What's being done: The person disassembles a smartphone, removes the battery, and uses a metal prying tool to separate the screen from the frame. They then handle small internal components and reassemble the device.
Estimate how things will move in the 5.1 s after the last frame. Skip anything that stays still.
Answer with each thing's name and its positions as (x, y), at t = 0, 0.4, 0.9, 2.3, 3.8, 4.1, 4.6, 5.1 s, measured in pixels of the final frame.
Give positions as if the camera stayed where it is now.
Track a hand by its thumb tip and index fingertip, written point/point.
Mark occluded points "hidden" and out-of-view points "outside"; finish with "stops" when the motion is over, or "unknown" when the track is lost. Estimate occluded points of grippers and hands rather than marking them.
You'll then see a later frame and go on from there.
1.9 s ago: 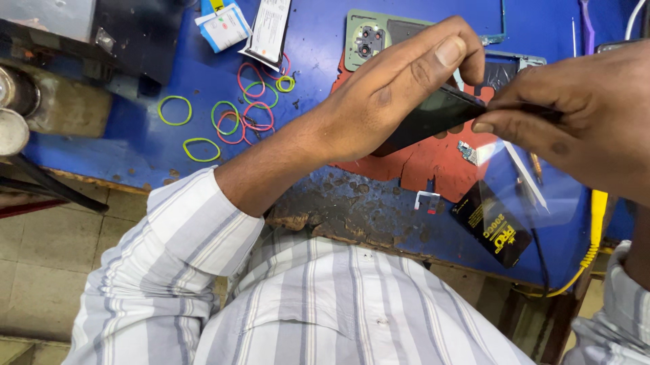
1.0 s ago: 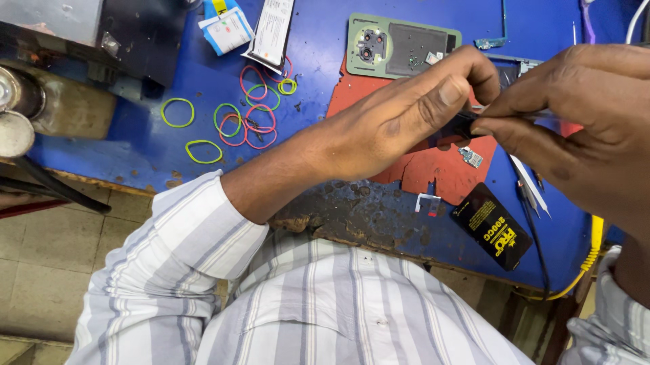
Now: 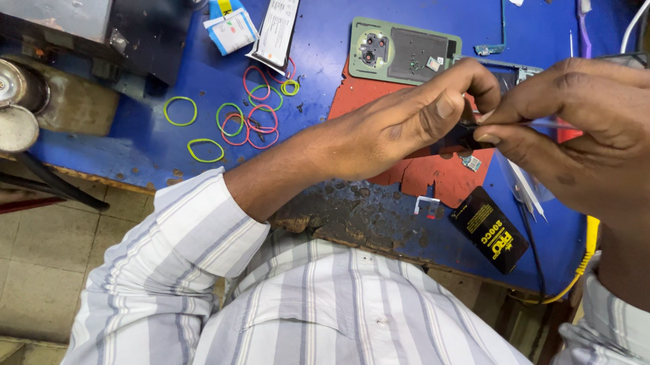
black smartphone with cracked screen: (450, 140) (473, 137) (473, 186) (432, 172) (467, 152) (477, 149) (470, 140) (468, 142)
thin clear plastic sheet: (533, 132) (541, 148) (551, 118) (509, 175) (524, 172) (528, 171) (506, 178) (502, 182)
left hand: (448, 104)/(478, 123) (453, 133)/(488, 122) (471, 239)/(505, 137) (443, 113)/(462, 145) (473, 116)/(491, 130) (489, 108)/(502, 133) (495, 94)/(493, 121) (496, 94)/(486, 124)
right hand: (473, 132)/(498, 115) (493, 149)/(502, 128) (509, 192)/(520, 195) (487, 137)/(499, 134) (493, 171)/(513, 125) (501, 163)/(525, 139) (484, 152)/(501, 155) (479, 161)/(499, 163)

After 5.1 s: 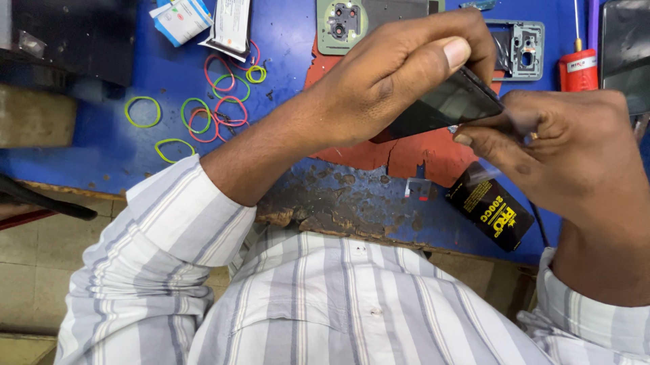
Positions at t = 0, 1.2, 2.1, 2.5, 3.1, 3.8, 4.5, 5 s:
black smartphone with cracked screen: (440, 108) (429, 108) (428, 108) (429, 109) (425, 98) (420, 101) (471, 110) (484, 124)
thin clear plastic sheet: (493, 152) (480, 157) (466, 162) (491, 147) (457, 155) (496, 168) (532, 171) (524, 142)
left hand: (464, 44)/(463, 86) (447, 40)/(455, 81) (439, 47)/(453, 74) (440, 45)/(451, 80) (430, 39)/(448, 70) (424, 36)/(445, 58) (440, 126)/(479, 92) (460, 129)/(478, 110)
right hand: (466, 131)/(489, 130) (463, 130)/(484, 134) (442, 140)/(449, 133) (471, 125)/(475, 127) (434, 132)/(453, 136) (486, 151)/(491, 138) (552, 148)/(571, 163) (522, 151)/(560, 148)

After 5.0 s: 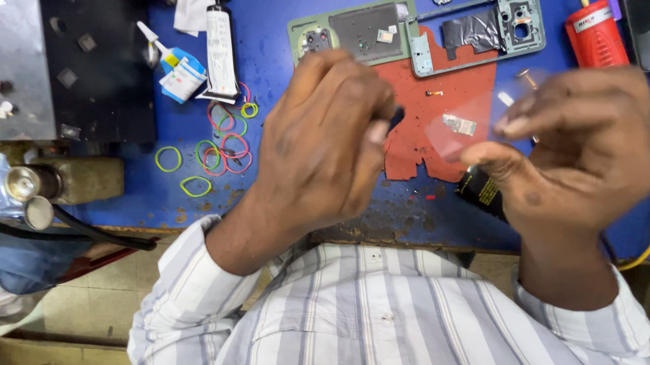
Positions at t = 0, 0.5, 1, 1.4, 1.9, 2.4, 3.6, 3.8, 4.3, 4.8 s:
black smartphone with cracked screen: (395, 116) (384, 160) (397, 155) (404, 148) (413, 147) (408, 141) (417, 142) (414, 147) (411, 132) (387, 126)
thin clear plastic sheet: (477, 122) (452, 198) (452, 201) (445, 186) (445, 177) (460, 164) (445, 168) (455, 215) (413, 180) (422, 223)
left hand: (379, 124)/(379, 105) (367, 176)/(374, 157) (372, 163)/(389, 145) (381, 149)/(392, 138) (389, 144)/(400, 137) (385, 127)/(400, 118) (391, 142)/(404, 132) (388, 149)/(412, 128) (382, 138)/(402, 105) (369, 136)/(387, 105)
right hand: (474, 131)/(520, 120) (434, 187)/(454, 183) (418, 188)/(440, 185) (418, 179)/(439, 183) (420, 173)/(441, 184) (411, 145)/(434, 151) (400, 159)/(438, 156) (402, 158)/(429, 146) (396, 141)/(412, 129) (389, 175)/(394, 161)

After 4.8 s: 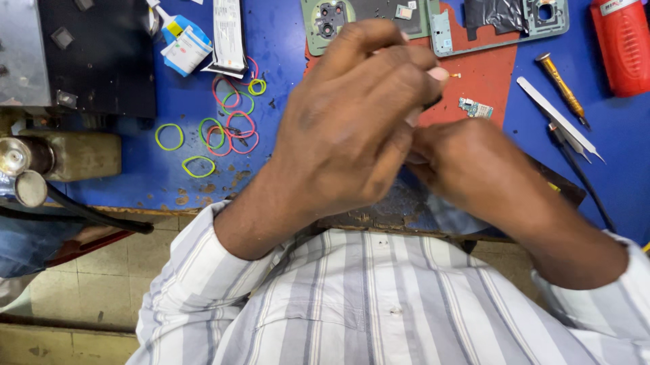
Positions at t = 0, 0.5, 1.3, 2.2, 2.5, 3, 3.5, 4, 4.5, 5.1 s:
black smartphone with cracked screen: (427, 104) (417, 93) (420, 72) (382, 105) (390, 125) (373, 136) (371, 137) (374, 141) (386, 155) (370, 137)
thin clear plastic sheet: (449, 208) (551, 134) (592, 78) stops
left hand: (404, 115)/(431, 81) (384, 99)/(426, 59) (381, 85)/(427, 25) (344, 41)/outside (321, 54)/(374, 25) (289, 66)/(383, 43) (287, 64)/(380, 40) (301, 96)/(389, 62) (334, 137)/(414, 81) (291, 78)/(392, 47)
right hand: (410, 159)/(416, 145) (520, 73)/(566, 40) (467, 90)/(473, 93) (421, 144)/(414, 115) (438, 164)/(423, 133) (425, 171)/(407, 144) (427, 172)/(404, 145) (420, 168)/(411, 150) (426, 158)/(426, 167) (424, 158)/(412, 150)

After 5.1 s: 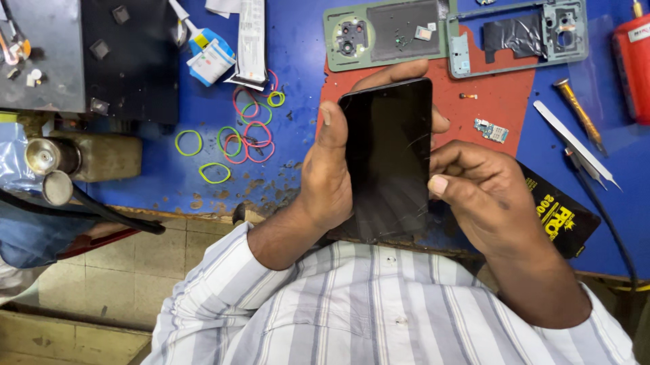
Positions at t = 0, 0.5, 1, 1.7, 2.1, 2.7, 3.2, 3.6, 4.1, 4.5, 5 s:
black smartphone with cracked screen: (388, 159) (418, 131) (438, 140) (435, 158) (433, 135) (405, 158) (395, 152) (365, 144) (329, 117) (319, 103) (314, 91)
left hand: (322, 108)/(414, 77) (363, 147)/(436, 60) (388, 170)/(460, 82) (384, 195)/(455, 101) (411, 153)/(414, 134) (413, 165)/(400, 166) (411, 155)/(386, 151) (382, 144)/(352, 140) (321, 104)/(269, 98) (289, 75)/(232, 67) (275, 90)/(223, 66)
right hand: (439, 180)/(427, 171) (502, 141)/(507, 127) (488, 132)/(495, 128) (497, 156)/(494, 150) (490, 142)/(488, 136) (451, 170)/(453, 161) (454, 165)/(448, 155) (426, 171)/(420, 150) (410, 147)/(403, 121) (380, 144)/(376, 105) (385, 123)/(383, 99)

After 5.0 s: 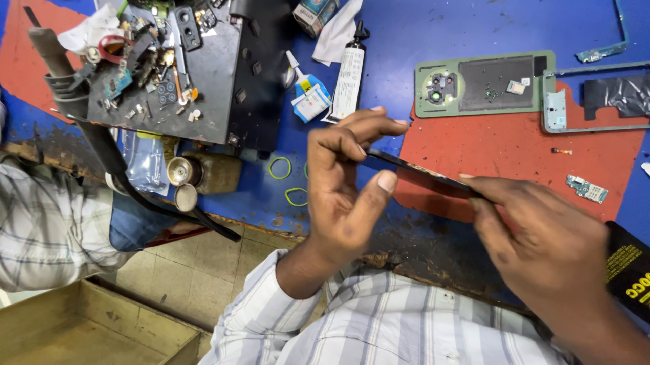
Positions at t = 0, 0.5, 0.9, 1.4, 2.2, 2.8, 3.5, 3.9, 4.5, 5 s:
black smartphone with cracked screen: (421, 174) (447, 176) (445, 170) (445, 175) (472, 199) (498, 214) (520, 254) (546, 269) (582, 292) hidden
thin clear plastic sheet: outside outside outside outside outside outside (589, 293) (590, 307) (630, 335) (649, 320)
left hand: (395, 176)/(363, 159) (404, 185)/(385, 158) (407, 184)/(385, 161) (408, 189)/(387, 165) (457, 186)/(403, 175) (537, 220)/(507, 184) (525, 256)/(528, 234) (533, 272)/(554, 258) (539, 293)/(581, 285) (548, 305)/(628, 299)
right hand: (476, 201)/(476, 182) (509, 198)/(509, 176) (508, 188)/(507, 168) (511, 194)/(512, 177) outside outside (607, 287)/(638, 299) (597, 291)/(628, 301) (592, 298)/(620, 307) (587, 289)/(623, 296)

